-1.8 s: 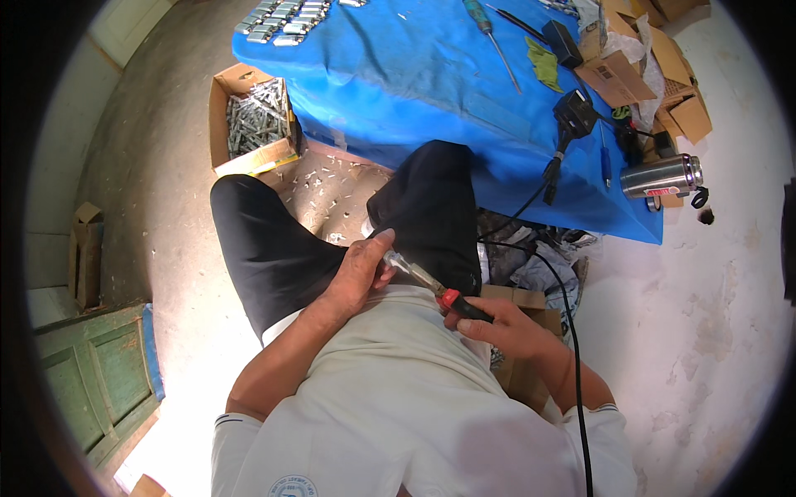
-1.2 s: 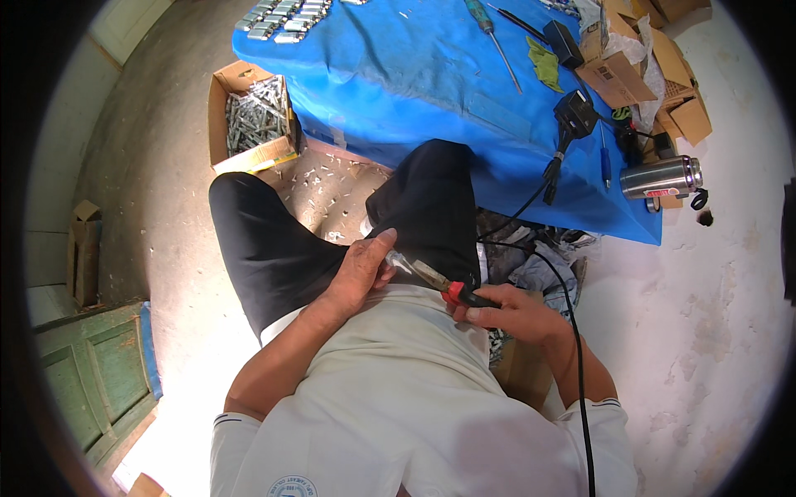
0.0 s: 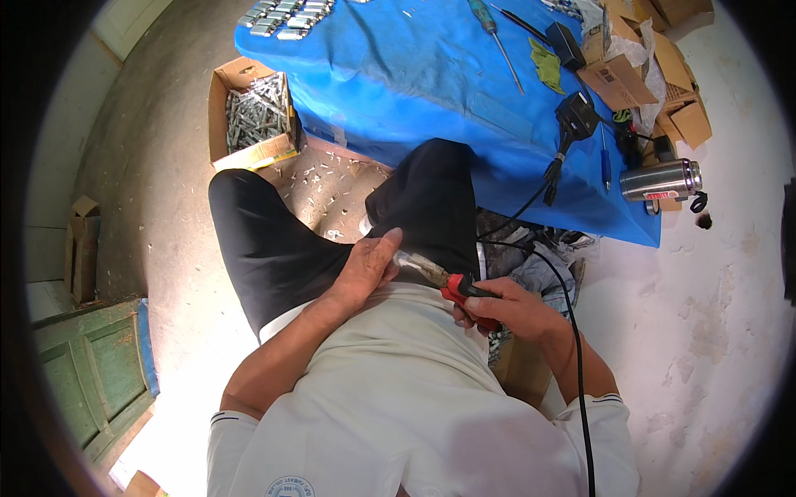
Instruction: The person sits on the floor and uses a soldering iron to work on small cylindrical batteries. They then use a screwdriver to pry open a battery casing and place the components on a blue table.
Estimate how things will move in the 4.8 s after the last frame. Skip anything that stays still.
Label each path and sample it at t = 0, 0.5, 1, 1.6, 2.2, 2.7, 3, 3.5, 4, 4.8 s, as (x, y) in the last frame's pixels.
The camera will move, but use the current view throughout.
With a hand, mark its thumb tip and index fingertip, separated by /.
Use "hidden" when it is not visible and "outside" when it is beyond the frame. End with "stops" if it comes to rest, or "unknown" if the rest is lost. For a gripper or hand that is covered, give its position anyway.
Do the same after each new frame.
pliers with red and black handles: (450, 286) (451, 292) (448, 293) (453, 288) (449, 287) (447, 267) (440, 279) (445, 286) (442, 291) (438, 289)
right hand: (467, 302)/(463, 317) (477, 298)/(467, 321) (464, 315)/(457, 325) (481, 291)/(483, 320) (461, 319)/(466, 307) (459, 294)/(471, 286) (455, 305)/(459, 314) (473, 291)/(476, 317) (463, 304)/(454, 320) (456, 318)/(443, 309)

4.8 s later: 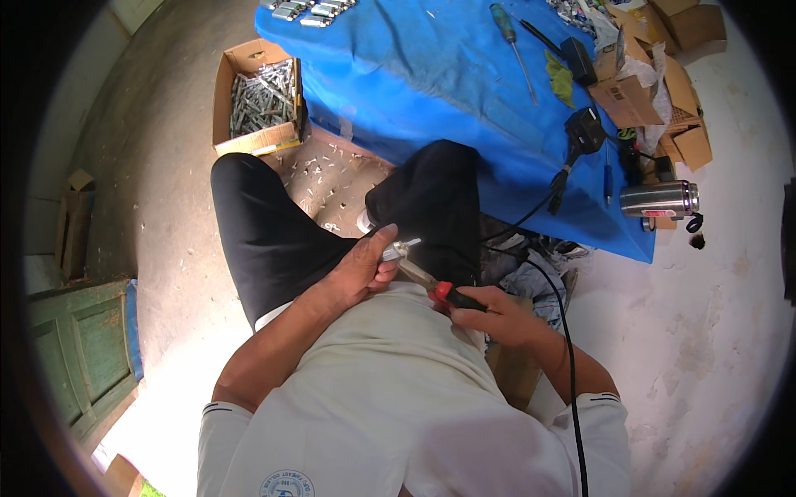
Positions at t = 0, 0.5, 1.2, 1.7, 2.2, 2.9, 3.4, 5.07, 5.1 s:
pliers with red and black handles: (440, 288) (450, 286) (449, 281) (445, 280) (444, 277) (447, 279) (480, 267) (424, 272) (424, 272)
small silver metal cylinder with pin: (394, 251) (393, 250) (395, 251) (394, 249) (420, 267) (394, 246) (387, 241) (378, 244) (378, 244)
left hand: (393, 225)/(379, 265) (392, 223)/(380, 266) (397, 223)/(386, 266) (395, 222)/(382, 265) (417, 234)/(394, 278) (394, 223)/(377, 267) (387, 218)/(372, 261) (376, 221)/(368, 263) (376, 221)/(368, 263)
right hand: (457, 317)/(444, 308) (478, 303)/(451, 296) (479, 293)/(448, 299) (466, 304)/(455, 306) (455, 300)/(458, 284) (465, 316)/(455, 319) (457, 289)/(445, 286) (463, 281)/(460, 302) (462, 281)/(461, 301)

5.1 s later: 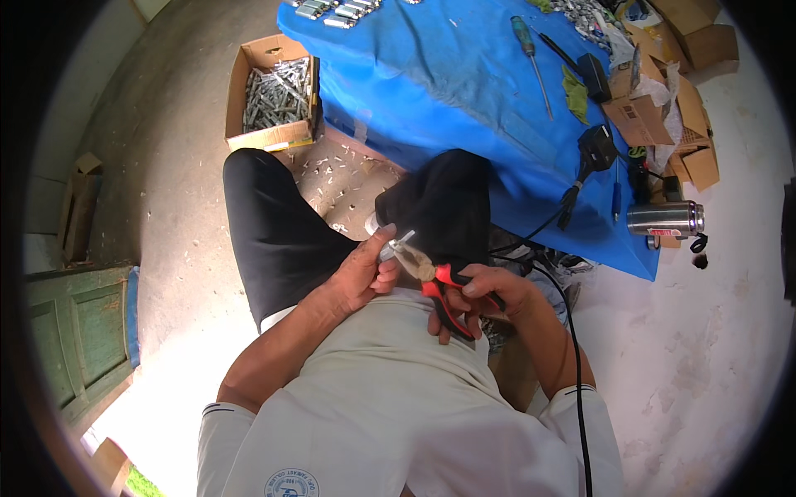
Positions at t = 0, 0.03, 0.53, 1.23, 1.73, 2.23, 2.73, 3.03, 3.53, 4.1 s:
pliers with red and black handles: (435, 280) (436, 280) (440, 281) (446, 288) (443, 293) (466, 268) (429, 254) (429, 251) (431, 258) (430, 265)
small silver metal cylinder with pin: (389, 248) (390, 248) (393, 251) (398, 259) (402, 260) (402, 257) (388, 248) (387, 246) (389, 238) (385, 236)
left hand: (389, 226)/(379, 267) (389, 226)/(379, 267) (393, 227)/(381, 269) (401, 231)/(390, 265) (404, 234)/(390, 265) (404, 233)/(386, 270) (388, 225)/(375, 265) (386, 223)/(377, 262) (383, 217)/(381, 250) (378, 215)/(377, 246)
right hand: (473, 290)/(469, 310) (473, 290)/(470, 310) (475, 289)/(476, 309) (473, 295)/(443, 316) (453, 320)/(447, 301) (471, 303)/(468, 279) (452, 284)/(421, 274) (441, 283)/(423, 274) (441, 294)/(452, 249) (441, 300)/(446, 263)

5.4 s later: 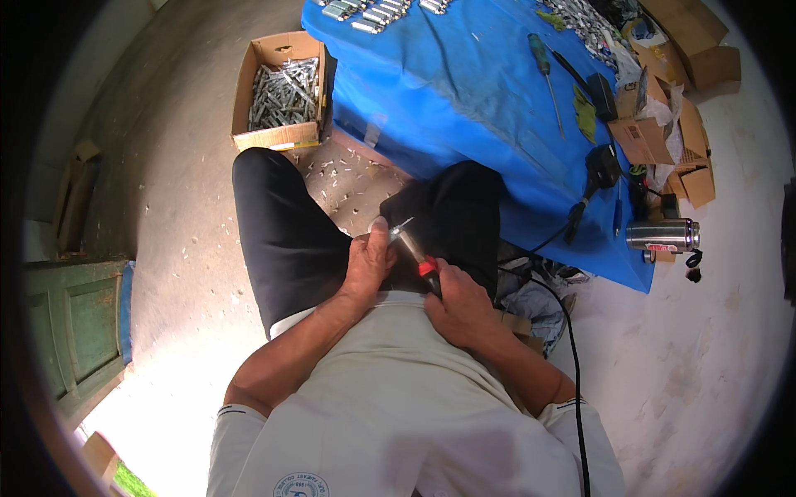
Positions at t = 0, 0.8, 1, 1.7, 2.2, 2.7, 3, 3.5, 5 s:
small silver metal cylinder with pin: (392, 235) (386, 237) (383, 240) stops
left hand: (383, 219)/(386, 255) (377, 221)/(377, 252) (374, 224)/(371, 255) (371, 228)/(367, 267) (371, 225)/(369, 263) (371, 225)/(369, 260) (372, 223)/(369, 262) (370, 223)/(369, 260) (373, 231)/(365, 266)
right hand: (431, 297)/(442, 262) (418, 300)/(422, 266) (417, 301)/(420, 266) (424, 302)/(423, 260) (424, 302)/(431, 259) (419, 302)/(426, 262) (420, 302)/(426, 260) (417, 301)/(422, 260) (438, 294)/(438, 268)

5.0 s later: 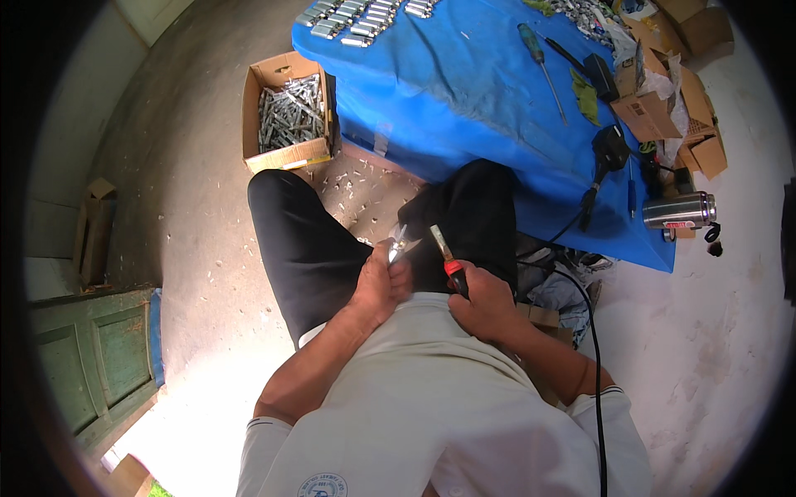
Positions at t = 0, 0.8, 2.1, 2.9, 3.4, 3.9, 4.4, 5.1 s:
pliers with red and black handles: (451, 265) (458, 260) (454, 249) (438, 270) (437, 270) (436, 271) stops
right hand: (458, 295)/(456, 269) (456, 284)/(462, 270) (469, 291)/(451, 255) (459, 306)/(449, 262) (453, 302)/(445, 266) (453, 303)/(446, 264) (451, 301)/(442, 263) (446, 299)/(440, 260)

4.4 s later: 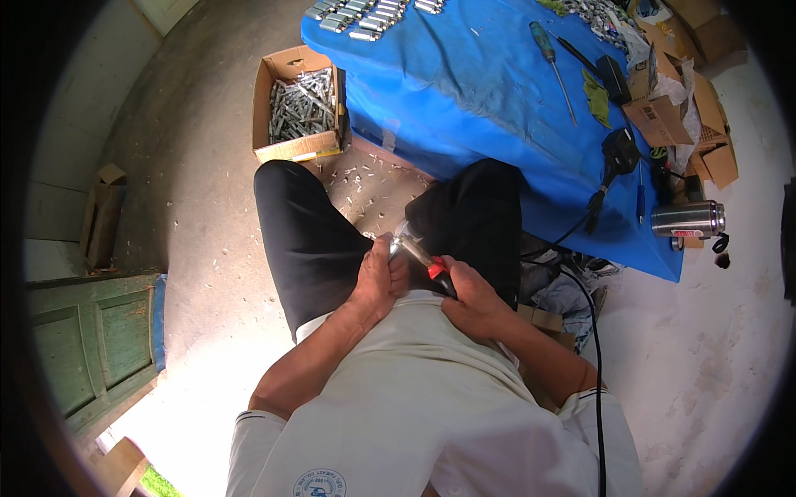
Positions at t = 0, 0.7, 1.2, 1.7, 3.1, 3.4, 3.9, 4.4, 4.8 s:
pliers with red and black handles: (434, 266) (432, 264) (431, 265) (430, 265) (429, 263) (429, 262) (432, 261) (444, 260) (469, 267)
right hand: (450, 299)/(444, 260) (445, 297)/(442, 257) (443, 298)/(437, 258) (440, 295)/(437, 258) (439, 293)/(439, 257) (439, 292)/(439, 258) (437, 291)/(436, 264) (450, 291)/(446, 269) (460, 305)/(451, 285)

